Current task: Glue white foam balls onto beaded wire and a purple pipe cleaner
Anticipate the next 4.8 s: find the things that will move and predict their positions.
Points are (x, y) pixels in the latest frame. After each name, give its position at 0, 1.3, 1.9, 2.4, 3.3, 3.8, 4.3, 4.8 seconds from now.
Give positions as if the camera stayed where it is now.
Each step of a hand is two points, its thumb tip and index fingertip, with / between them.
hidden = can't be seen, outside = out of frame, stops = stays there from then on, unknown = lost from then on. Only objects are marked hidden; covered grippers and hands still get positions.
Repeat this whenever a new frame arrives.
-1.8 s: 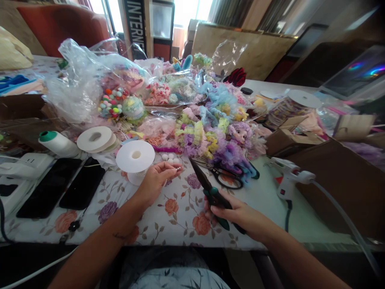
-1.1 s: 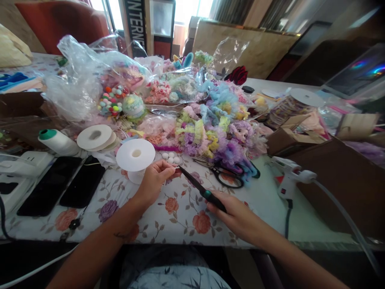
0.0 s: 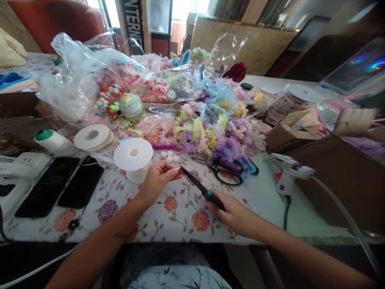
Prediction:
short beaded wire: (179, 167) (181, 167) (178, 169) (180, 169) (181, 175) (180, 168) stops
left hand: (181, 168)/(177, 171) (180, 167)/(175, 172) (181, 170)/(177, 172) (183, 171)/(179, 174) (183, 170)/(183, 181) (179, 169)/(181, 168) (179, 167)/(177, 169) (181, 169)/(178, 170)
right hand: (207, 201)/(210, 205) (210, 205)/(216, 214) (207, 203)/(212, 210) (209, 203)/(213, 208) (208, 205)/(205, 205) (207, 203)/(215, 209) (210, 209)/(220, 217) (205, 206)/(216, 214)

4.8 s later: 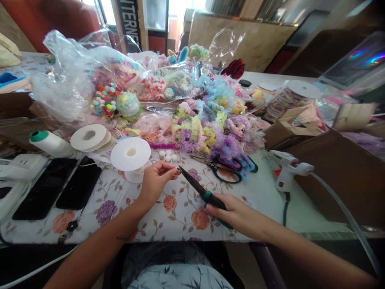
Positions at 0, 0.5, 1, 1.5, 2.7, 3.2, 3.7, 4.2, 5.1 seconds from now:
green-handled pliers: (205, 194) (201, 191) (200, 190) (201, 187) (210, 178) (205, 174) (225, 185) stops
left hand: (179, 168)/(176, 169) (180, 170)/(177, 171) (179, 170)/(177, 171) (182, 168)/(179, 177) (177, 165)/(178, 171) (177, 163)/(180, 170) (181, 170)/(179, 181) (174, 162)/(174, 171) (182, 171)/(181, 179)
right hand: (204, 205)/(215, 213) (202, 202)/(211, 209) (200, 200)/(209, 207) (204, 197)/(208, 200) (214, 189)/(216, 193) (202, 180)/(212, 178) (183, 170)/(179, 171) (191, 166)/(190, 169) (186, 170)/(184, 173)

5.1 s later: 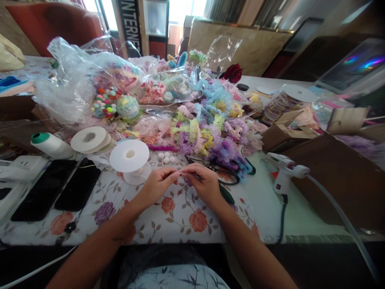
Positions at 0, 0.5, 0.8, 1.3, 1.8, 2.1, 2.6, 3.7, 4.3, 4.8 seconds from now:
black scissors: (218, 170) (218, 170) (218, 170) (218, 170) (218, 170) (218, 170) (218, 170) hidden (198, 188) (198, 189)
short beaded wire: (180, 173) (182, 174) (182, 173) (182, 174) (181, 174) (181, 173) (181, 174) (170, 163) stops
left hand: (180, 172)/(179, 181) (179, 174)/(180, 175) (179, 174)/(180, 175) (179, 175)/(181, 176) (179, 175)/(181, 176) (178, 174)/(179, 174) (179, 176)/(181, 176) (172, 163)/(170, 165) stops

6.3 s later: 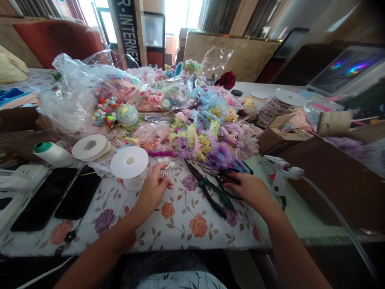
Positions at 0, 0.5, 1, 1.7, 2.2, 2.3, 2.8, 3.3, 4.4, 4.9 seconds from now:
white spool of pearl beads: (131, 168) (131, 168) (129, 167) (182, 125) (185, 135) (182, 174) (187, 140) (185, 150) (298, 125) (293, 129)
left hand: (173, 176)/(172, 166) (131, 166)/(124, 152) unknown
right hand: (226, 181)/(226, 177) (152, 191)/(151, 165) (126, 166)/(128, 144) (198, 121)/(194, 120) (201, 129)/(195, 117) (189, 144)/(178, 137) (197, 138)/(201, 123) (177, 160)/(177, 137) (299, 96)/(320, 94) (296, 100)/(310, 117)

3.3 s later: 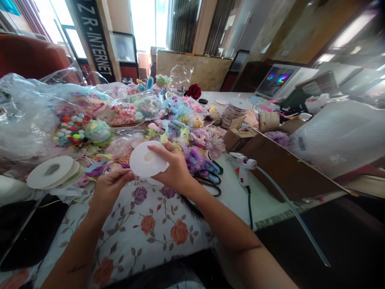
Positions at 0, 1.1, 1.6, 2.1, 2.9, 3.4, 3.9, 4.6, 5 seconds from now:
green-handled pliers: (188, 202) (188, 202) (188, 202) (188, 202) (181, 190) (180, 186) (172, 200) (176, 211) (182, 207)
white spool of pearl beads: (149, 160) (246, 125) (243, 129) (244, 126) (248, 121) stops
left hand: (134, 172)/(134, 173) (131, 171)/(129, 164) (133, 171)/(133, 176) (139, 174)/(139, 177) (135, 174)/(132, 164) (143, 178)/(144, 169) (158, 195)/(157, 189) (161, 201)/(163, 198) (154, 196)/(162, 194)
right hand: (147, 171)/(144, 149) (241, 104)/(254, 101) (239, 107)/(250, 119) unknown

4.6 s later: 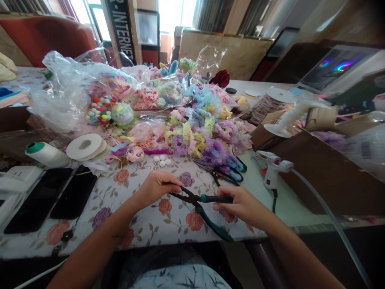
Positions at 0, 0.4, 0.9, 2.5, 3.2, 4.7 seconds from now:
green-handled pliers: (200, 201) (206, 198) (206, 196) (268, 124) hidden (267, 126)
left hand: (182, 188)/(183, 186) (175, 183)/(182, 182) (182, 191)/(186, 189) (177, 179)/(178, 177) (176, 177)/(178, 172) (154, 186)/(150, 171)
right hand: (211, 204)/(223, 205) (218, 202)/(227, 205) (216, 199)/(227, 201) (280, 117)/(278, 121) unknown

